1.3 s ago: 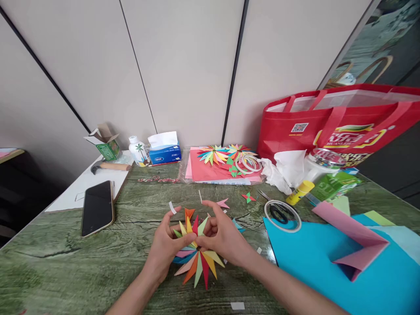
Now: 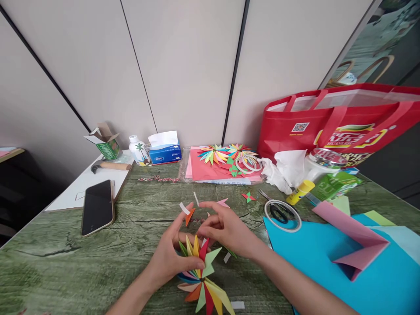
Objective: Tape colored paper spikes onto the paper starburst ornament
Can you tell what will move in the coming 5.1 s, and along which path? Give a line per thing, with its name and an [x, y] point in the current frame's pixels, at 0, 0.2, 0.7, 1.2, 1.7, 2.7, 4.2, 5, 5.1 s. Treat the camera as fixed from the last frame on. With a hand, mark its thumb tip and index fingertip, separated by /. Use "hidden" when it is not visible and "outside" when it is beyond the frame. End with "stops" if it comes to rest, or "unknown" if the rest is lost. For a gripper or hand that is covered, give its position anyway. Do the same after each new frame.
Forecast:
multicolored paper starburst ornament: [202, 278] [204, 276] [203, 273] [202, 271] [196, 253] [197, 254] [196, 248] stops
small white tape piece: [204, 242] [204, 240] [205, 233] [209, 221] [210, 223] [201, 242] [200, 234] stops
white tape strip: [184, 208] [183, 208] [181, 207] [177, 205] [173, 206] [173, 207] [168, 205] stops
white tape strip: [196, 199] [197, 202] [201, 195] [206, 188] [212, 181] [205, 189] [204, 188] [202, 193] [202, 193]
left hand: [207, 265]/[185, 205] [209, 262]/[183, 204] [207, 253]/[180, 203] [205, 251]/[179, 203] [198, 231]/[181, 204] [199, 233]/[182, 206] [196, 229]/[176, 205] stops
right hand: [200, 232]/[198, 208] [205, 231]/[201, 211] [210, 230]/[204, 204] [215, 218]/[210, 197] [217, 218]/[216, 192] [207, 238]/[205, 196] [206, 235]/[205, 197] [203, 236]/[203, 202] [204, 234]/[203, 202]

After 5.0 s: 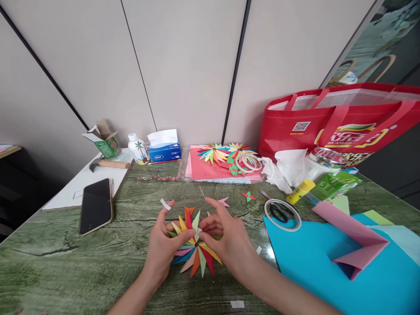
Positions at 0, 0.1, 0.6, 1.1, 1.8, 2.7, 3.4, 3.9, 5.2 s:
white tape strip: [165, 205] [165, 205] [165, 205] [170, 207] [167, 206] [174, 208] stops
white tape strip: [201, 192] [202, 192] [202, 196] [201, 197] [197, 201] [196, 204] [187, 204] [195, 200] [187, 207]
left hand: [195, 228]/[174, 204] [195, 227]/[173, 203] [196, 228]/[173, 203] [192, 225]/[179, 205] [195, 227]/[175, 204] [198, 231]/[183, 209] stops
right hand: [203, 235]/[203, 202] [204, 233]/[203, 202] [204, 233]/[204, 207] [203, 228]/[203, 208] [201, 240]/[198, 211] [203, 240]/[198, 214] [205, 241]/[190, 214] [204, 239]/[196, 209] [203, 236]/[190, 214]

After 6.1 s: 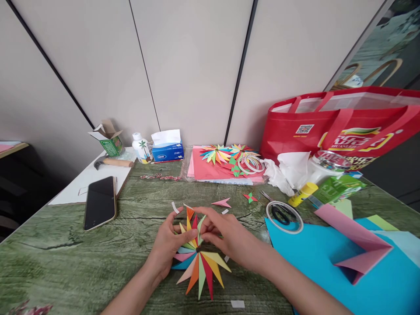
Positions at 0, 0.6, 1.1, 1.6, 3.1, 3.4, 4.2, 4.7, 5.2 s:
multicolored paper starburst ornament: [198, 250] [198, 250] [199, 250] [198, 250] [199, 250] [200, 250] [200, 243] stops
white tape strip: [188, 206] [189, 206] [187, 207] [189, 206] [194, 201] [192, 201] [199, 199] stops
right hand: [206, 237]/[192, 216] [203, 238]/[193, 216] [206, 238]/[192, 216] [207, 237]/[193, 215] [204, 241]/[197, 210] [207, 239]/[195, 211] [203, 233]/[200, 208] stops

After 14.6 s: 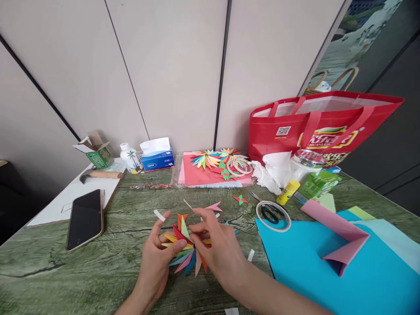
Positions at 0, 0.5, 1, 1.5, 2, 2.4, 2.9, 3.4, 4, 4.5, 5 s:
multicolored paper starburst ornament: [193, 246] [192, 245] [192, 246] [191, 245] [191, 244] [193, 248] [193, 249] [194, 249] [189, 244] [180, 234] [183, 239]
small white tape piece: hidden hidden hidden hidden hidden [192, 237] [191, 237] [193, 236] [196, 228] [213, 236] hidden
white tape strip: [188, 205] [186, 208] [184, 207] [183, 207] [185, 204] [196, 193] [193, 195] [195, 197] [198, 194] [196, 195] [193, 197]
left hand: [187, 238]/[169, 212] [187, 239]/[171, 213] [186, 236]/[170, 214] [183, 235]/[165, 214] [186, 237]/[165, 213] [186, 236]/[164, 212] [186, 235]/[165, 212] [187, 237]/[168, 212] [182, 232]/[161, 209] [174, 225]/[168, 210] [177, 227]/[162, 209]
right hand: [197, 237]/[192, 213] [201, 237]/[190, 219] [199, 232]/[188, 218] [195, 234]/[188, 216] [199, 238]/[189, 212] [202, 233]/[199, 202] [200, 233]/[194, 205] [201, 232]/[197, 208] [206, 226]/[201, 204] [216, 221]/[207, 204] [202, 254]/[195, 205]

